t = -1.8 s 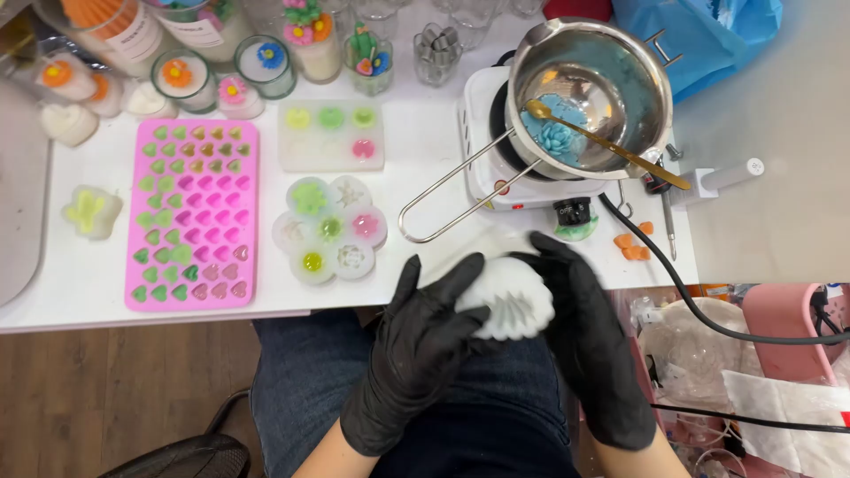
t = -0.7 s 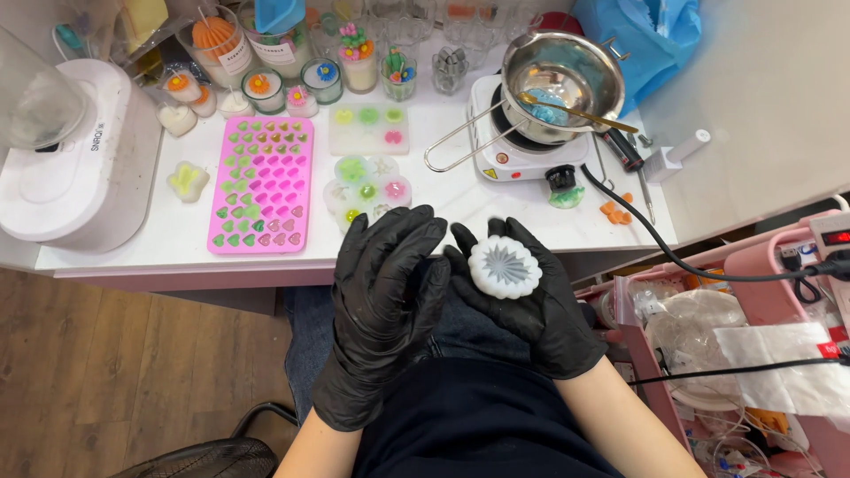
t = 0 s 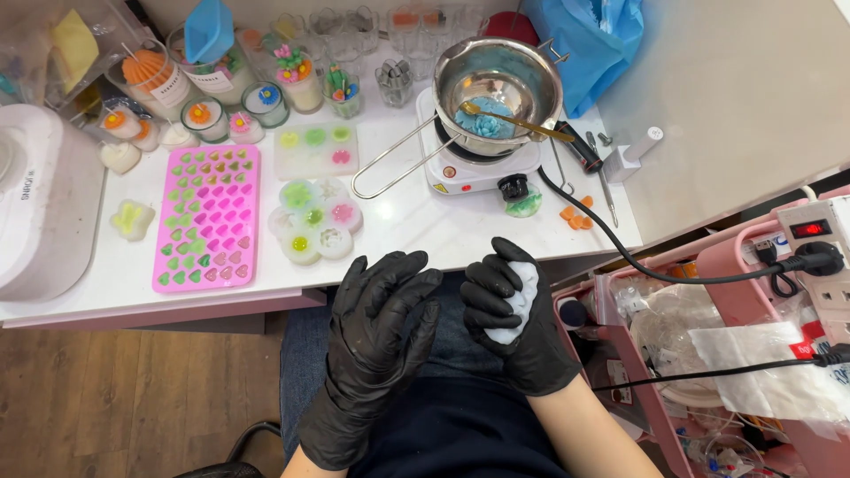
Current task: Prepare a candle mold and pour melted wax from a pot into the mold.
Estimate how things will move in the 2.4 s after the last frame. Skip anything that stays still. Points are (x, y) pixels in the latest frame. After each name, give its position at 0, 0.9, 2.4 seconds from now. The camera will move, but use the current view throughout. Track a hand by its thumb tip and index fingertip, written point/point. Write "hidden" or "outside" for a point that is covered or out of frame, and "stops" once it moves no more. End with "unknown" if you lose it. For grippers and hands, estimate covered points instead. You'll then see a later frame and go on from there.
white round silicone flower mold: (515, 300) (484, 251) (435, 309)
left hand: (432, 310)/(434, 275) (419, 277)/(411, 249) (455, 337)/(438, 263)
right hand: (502, 239)/(519, 286) (470, 196)/(487, 239) (429, 374)/(379, 255)

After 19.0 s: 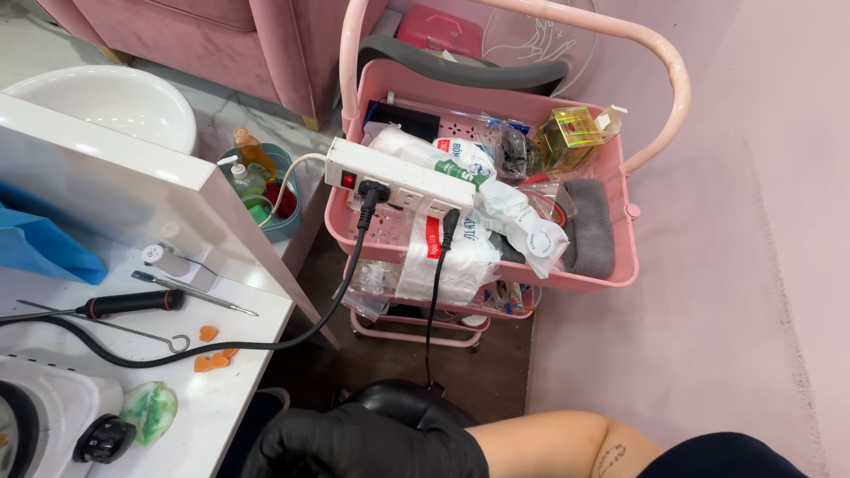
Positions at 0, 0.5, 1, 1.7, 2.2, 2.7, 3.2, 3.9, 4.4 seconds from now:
right hand: outside/(276, 475) outside/(257, 476) outside outside outside outside outside outside outside

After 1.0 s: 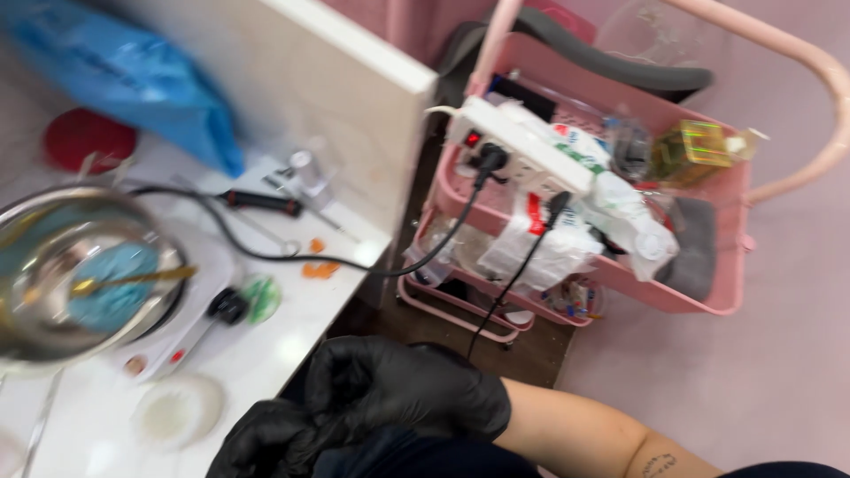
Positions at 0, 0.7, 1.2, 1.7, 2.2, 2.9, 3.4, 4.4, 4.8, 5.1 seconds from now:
thin black elastic band: hidden outside outside hidden hidden outside outside (216, 424) (217, 439) (221, 434)
right hand: (334, 441)/(324, 405) (309, 477)/(297, 423) (312, 391)/(309, 360) (322, 390)/(302, 373) outside/(291, 475) outside (304, 459)/(310, 454) (249, 376)/(240, 372) (248, 383)/(251, 386) (240, 382)/(242, 382)

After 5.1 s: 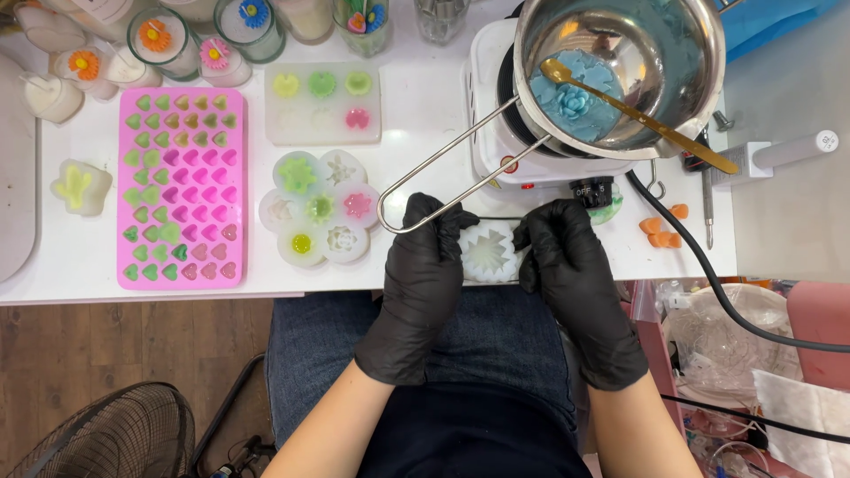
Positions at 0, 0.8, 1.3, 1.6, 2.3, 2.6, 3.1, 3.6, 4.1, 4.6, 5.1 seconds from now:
white round silicone flower mold: (489, 252) (489, 252) (489, 252) (489, 252) (489, 252) (489, 252) (505, 266) (477, 370) (457, 415) (444, 352) (444, 357)
thin black elastic band: (491, 248) (486, 278) (487, 279) hidden hidden hidden (493, 256) (508, 322) (502, 343) (474, 308) (476, 312)
left hand: (456, 215)/(454, 215) (453, 224)/(449, 226) (450, 219)/(442, 217) (455, 232)/(446, 228) (447, 231)/(437, 235) (427, 264)/(429, 247) (439, 282)/(440, 251) (489, 358)/(493, 263) (496, 382)/(481, 288) (473, 329)/(446, 262) (484, 349)/(444, 280)
right hand: (533, 227)/(530, 227) (519, 228)/(519, 227) (520, 219)/(520, 219) (525, 231)/(529, 224) (530, 239)/(532, 230) (505, 281)/(533, 215) (505, 291)/(529, 222) (508, 382)/(537, 247) (504, 396)/(537, 291) (512, 358)/(522, 323) (515, 356)/(524, 330)

